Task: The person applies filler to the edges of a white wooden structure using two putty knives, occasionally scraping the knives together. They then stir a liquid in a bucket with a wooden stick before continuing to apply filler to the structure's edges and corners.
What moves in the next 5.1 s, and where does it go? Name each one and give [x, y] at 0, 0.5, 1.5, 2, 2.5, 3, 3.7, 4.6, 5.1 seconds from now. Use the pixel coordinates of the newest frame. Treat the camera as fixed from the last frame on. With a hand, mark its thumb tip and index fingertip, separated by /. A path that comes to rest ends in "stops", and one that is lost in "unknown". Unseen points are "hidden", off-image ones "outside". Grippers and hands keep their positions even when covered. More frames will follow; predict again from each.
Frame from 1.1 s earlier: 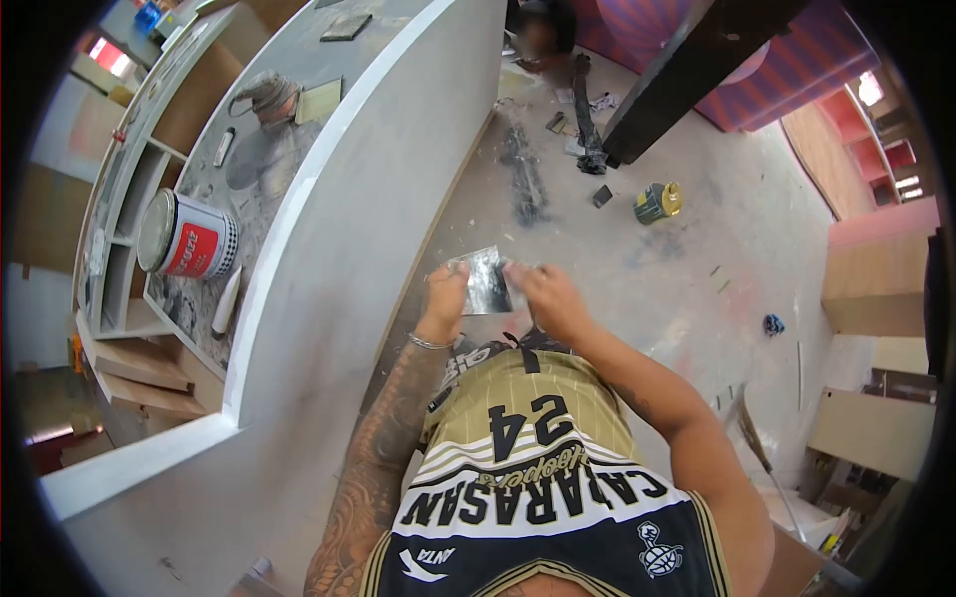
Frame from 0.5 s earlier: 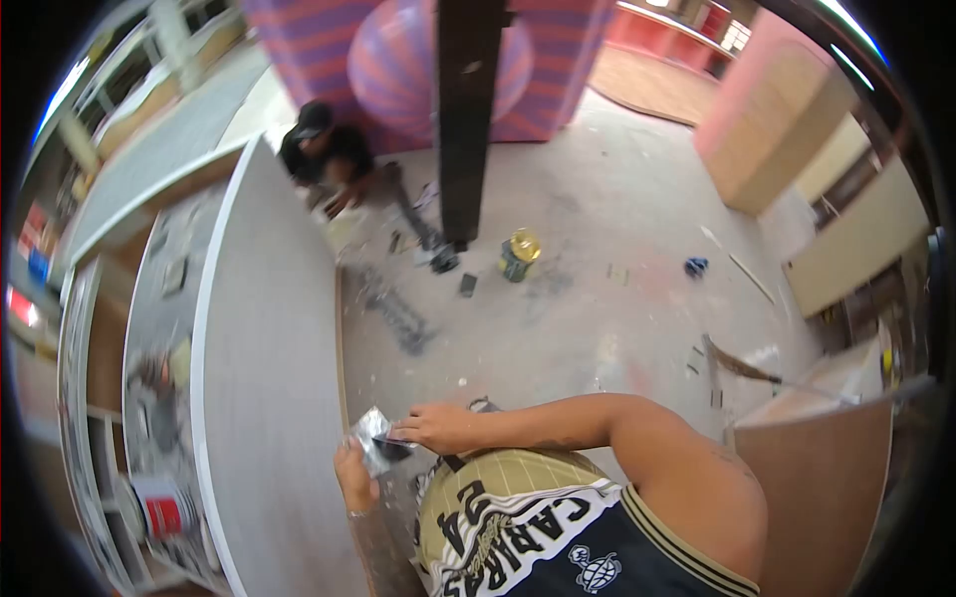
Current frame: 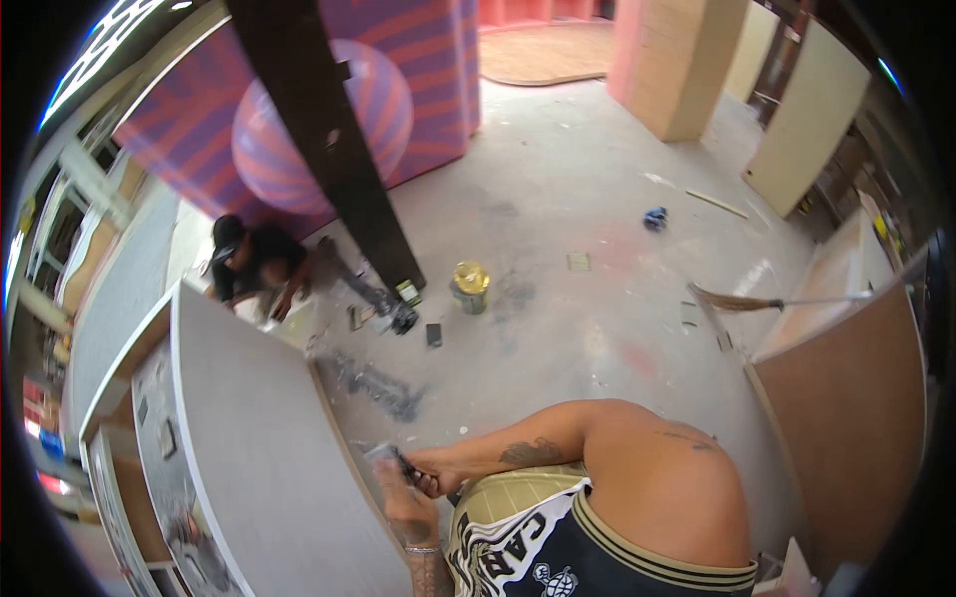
shiny metal putty knife: [382, 457] hidden hidden hidden [364, 511] [360, 493] hidden [347, 513] [363, 516]
dark flat putty knife: [409, 472] [380, 430] [359, 488] [407, 498] [384, 516] [370, 503] [364, 509] [358, 526] [346, 484]
left hand: [395, 484]/[379, 466] [370, 439]/[366, 428] [341, 509]/[323, 504] [361, 513]/[346, 510] [371, 517]/[380, 514] [383, 513]/[369, 510] [396, 517]/[384, 505] [382, 525]/[357, 511] [380, 521]/[370, 512]
right hand: [384, 453]/[411, 467] [397, 428]/[382, 415] [372, 493]/[372, 488] [386, 491]/[395, 497] [380, 505]/[355, 503] [383, 494]/[360, 492] [371, 500]/[360, 503] [371, 514]/[349, 517] [368, 488]/[333, 487]

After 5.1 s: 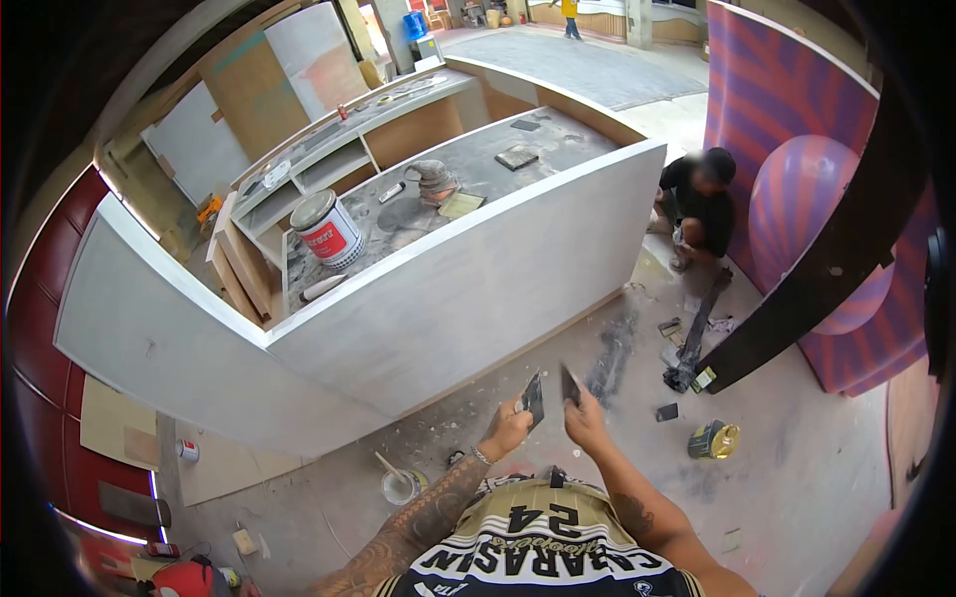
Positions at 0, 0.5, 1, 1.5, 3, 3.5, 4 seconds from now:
shiny metal putty knife: [533, 400] [538, 405] [548, 402] hidden [520, 391] [526, 431] [520, 400]
dark flat putty knife: [569, 385] [556, 373] [578, 394] [573, 404] [588, 435] [583, 392] [555, 405]
left hand: [530, 418]/[537, 406] [543, 408]/[548, 380] [552, 412]/[556, 386] [556, 407]/[560, 379] [510, 389]/[510, 383] [522, 410]/[525, 434] [522, 418]/[517, 412]
right hand: [567, 406]/[564, 372] [556, 405]/[543, 352] [575, 416]/[570, 366] [581, 422]/[572, 384] [596, 423]/[596, 430] [580, 410]/[581, 395] [559, 417]/[557, 404]

